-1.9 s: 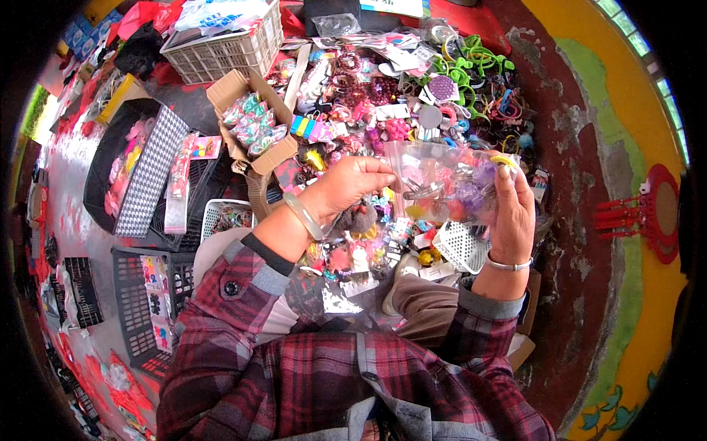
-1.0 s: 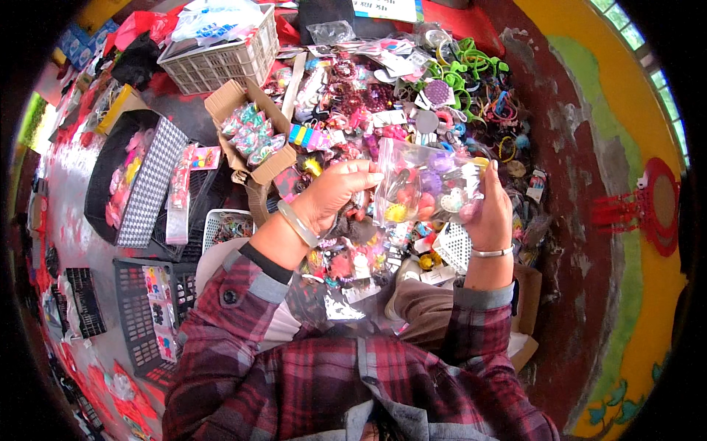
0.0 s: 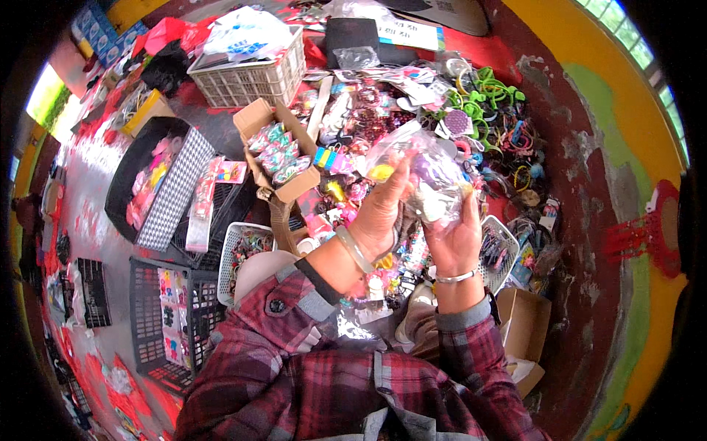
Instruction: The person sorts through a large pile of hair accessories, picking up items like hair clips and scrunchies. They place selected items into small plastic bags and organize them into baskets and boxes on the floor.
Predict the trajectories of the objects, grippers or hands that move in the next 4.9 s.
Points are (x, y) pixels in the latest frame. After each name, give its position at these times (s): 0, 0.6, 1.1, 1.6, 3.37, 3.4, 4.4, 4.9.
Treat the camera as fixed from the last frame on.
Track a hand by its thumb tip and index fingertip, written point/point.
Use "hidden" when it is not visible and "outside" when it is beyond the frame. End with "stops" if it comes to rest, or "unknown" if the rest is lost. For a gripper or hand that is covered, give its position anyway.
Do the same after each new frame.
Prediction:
clear zip bag of hair clips: (422, 174) (391, 145) (383, 154) (415, 185) (420, 210) (420, 210) (398, 173) (399, 173)
grey cloth: (407, 226) (389, 215) (506, 199) (450, 155) (488, 184) (478, 177) (416, 172) (426, 171)
left hand: (404, 161)/(417, 146) (353, 129)/(374, 133) (363, 142)/(380, 128) (424, 197)/(437, 182) (407, 189)/(420, 185) (410, 189)/(422, 184) (383, 153)/(415, 159) (388, 162)/(417, 154)
right hand: (476, 191)/(452, 172) (396, 229)/(390, 214) (523, 201)/(525, 168) (439, 195)/(446, 162) (500, 187)/(499, 173) (491, 189)/(495, 171) (400, 219)/(398, 188) (412, 207)/(421, 176)

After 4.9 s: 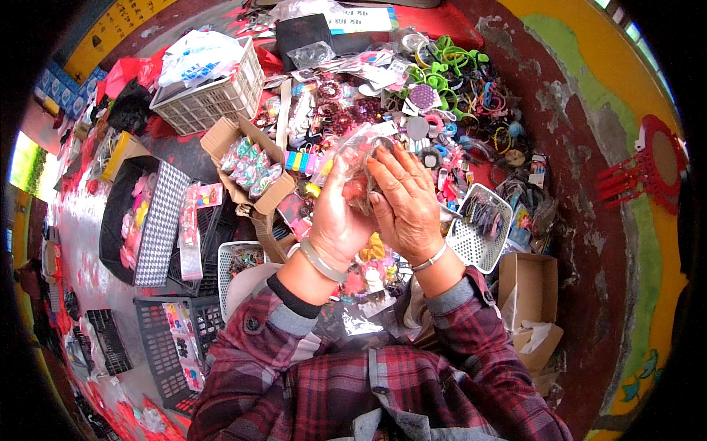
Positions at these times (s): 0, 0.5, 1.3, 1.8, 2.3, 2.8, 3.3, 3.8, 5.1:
clear zip bag of hair clips: (353, 163) (366, 168) (335, 153) (324, 149) (336, 160) (367, 202) hidden hidden (369, 177)
grey cloth: (380, 154) (423, 173) (366, 175) (351, 205) (429, 184) (441, 174) (354, 201) (364, 231) (382, 221)
left hand: (339, 155)/(369, 140) (320, 149)/(350, 133) (299, 144)/(320, 128) (282, 140)/(298, 118) (308, 144)/(322, 122) (365, 184)/(385, 177) (392, 203)/(403, 181) (405, 218)/(417, 189) (347, 149)/(373, 148)
right hand: (374, 195)/(375, 162) (449, 156)/(426, 140) (359, 215)/(357, 182) (358, 220)/(364, 184) (443, 174)/(437, 162) (475, 165)/(465, 149) (355, 265)/(325, 244) (380, 182)/(397, 151) (417, 171)/(384, 160)

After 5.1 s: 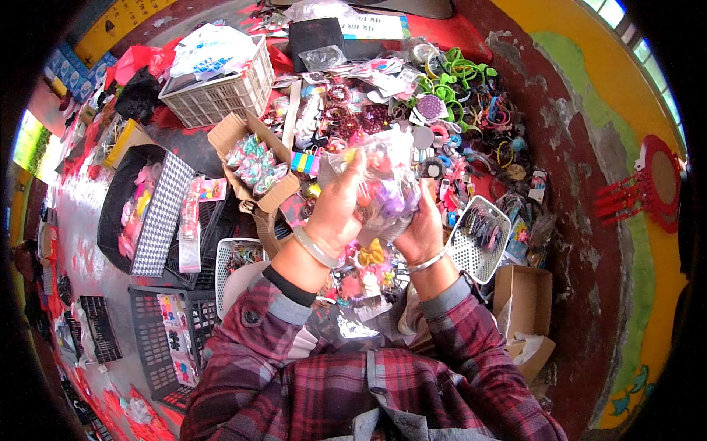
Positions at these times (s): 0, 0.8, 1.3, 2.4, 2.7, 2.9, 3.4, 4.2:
clear zip bag of hair clips: (378, 182) (359, 159) (371, 171) (404, 191) (408, 183) (405, 209) (407, 206) hidden
grey cloth: (387, 226) (413, 177) (484, 175) (451, 224) (455, 227) (449, 239) (446, 225) (388, 175)
left hand: (359, 153)/(384, 154) (337, 157)/(383, 153) (343, 164)/(378, 146) (365, 170)/(392, 157) (364, 180)/(385, 159) (378, 229)/(413, 168) (398, 180)/(430, 178) (381, 178)/(411, 165)
right hand: (424, 179)/(392, 167) (369, 209)/(377, 173) (537, 176)/(512, 151) (468, 184)/(468, 172) (471, 180)/(466, 169) (473, 181)/(461, 175) (470, 164)/(453, 164) (391, 187)/(399, 147)

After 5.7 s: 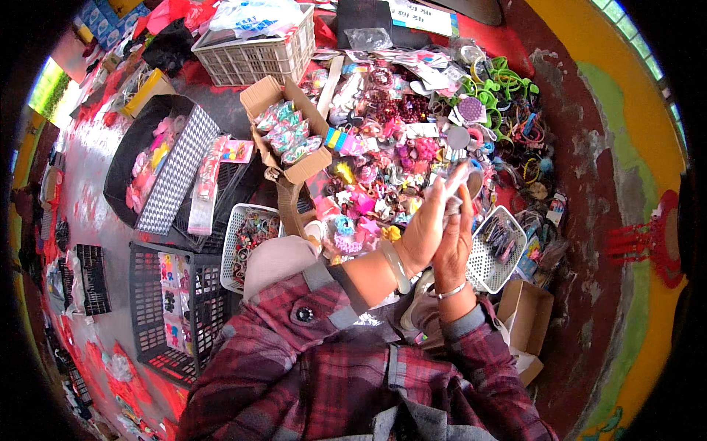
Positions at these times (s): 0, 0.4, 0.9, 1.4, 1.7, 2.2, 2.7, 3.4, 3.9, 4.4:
clear zip bag of hair clips: (456, 187) (491, 212) (495, 230) (503, 215) (494, 209) (438, 153) (431, 142) (441, 152) (437, 164) (427, 161)
grey cloth: (453, 203) (450, 202) (451, 215) (472, 211) (486, 208) (515, 202) (467, 185) (457, 213) (463, 212) (464, 210)
left hand: (438, 181)/(467, 171) (476, 217)/(501, 202) (481, 197)/(517, 196) (519, 238)/(527, 221) (491, 202)/(509, 208) (411, 130)/(449, 128) (404, 138)/(437, 133) (408, 146)/(435, 137) (405, 139)/(436, 132) (394, 135)/(426, 129)
right hand: (456, 213)/(463, 184) (482, 211)/(473, 194) (517, 230)/(496, 203) (531, 217)/(513, 201) (526, 213)/(511, 199) (533, 215)/(526, 183) (464, 189)/(482, 164) (469, 187)/(467, 170) (464, 195)/(465, 181) (468, 193)/(465, 184)

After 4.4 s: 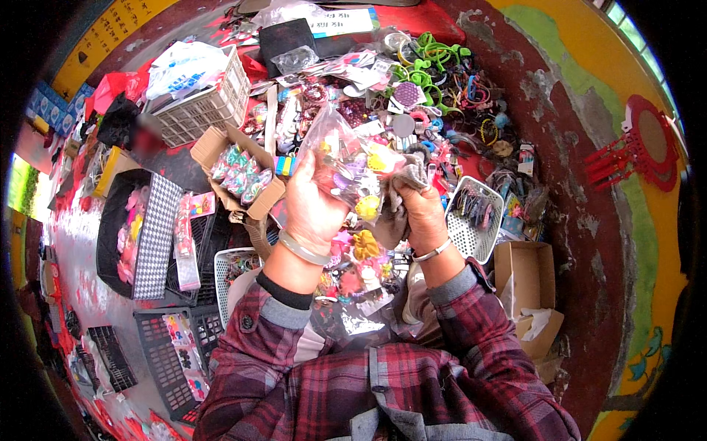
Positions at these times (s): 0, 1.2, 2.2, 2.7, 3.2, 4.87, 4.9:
clear zip bag of hair clips: (348, 163) (364, 172) (380, 194) (392, 196) (397, 186) stops
grey cloth: (402, 196) (408, 185) (413, 187) (434, 180) (451, 179) (433, 182) (431, 178)
left hand: (309, 151)/(337, 134) (323, 146)/(357, 139) (365, 165)/(382, 169) (372, 165)/(391, 181) (350, 159)/(369, 172) (391, 191)/(381, 165) (390, 193)/(382, 167)
right hand: (400, 179)/(396, 171) (398, 173)/(391, 176) (400, 173)/(401, 168) (425, 161)/(425, 161) (459, 151)/(455, 152) (431, 163)/(426, 151) (430, 163)/(425, 151)

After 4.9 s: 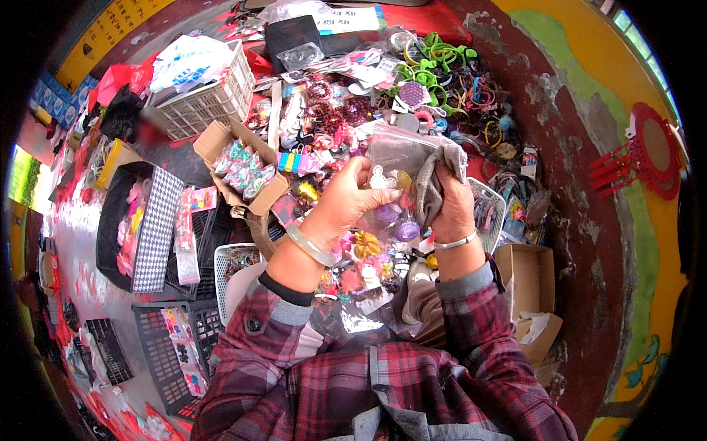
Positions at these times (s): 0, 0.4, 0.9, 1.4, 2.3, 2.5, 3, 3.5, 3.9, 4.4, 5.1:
clear zip bag of hair clips: (399, 185) (393, 187) (389, 190) (399, 191) (371, 239) (372, 237) (385, 232) (354, 180) (364, 176) (380, 183) (320, 146)
grey cloth: (436, 179) (433, 181) (421, 188) (438, 191) (394, 206) (396, 201) (413, 191) (470, 184) (420, 194) (418, 199) (441, 164)
left hand: (395, 191)/(387, 165) (393, 179)/(394, 181) (399, 185)/(409, 182) (397, 188)/(406, 191) (375, 226)/(387, 223) (378, 217)/(392, 214) (394, 218)/(397, 221) (341, 171)/(355, 179) (345, 165)/(367, 171) (372, 177)/(390, 185) (275, 141)/(301, 130)
right hand: (436, 163)/(431, 151) (431, 165)/(425, 153) (413, 173)/(418, 159) (441, 161)/(443, 152) (379, 220)/(383, 191) (383, 193)/(391, 189) (404, 171)/(415, 177) (519, 145)/(486, 139) (440, 178)/(415, 159) (419, 173)/(422, 157) (499, 147)/(464, 130)

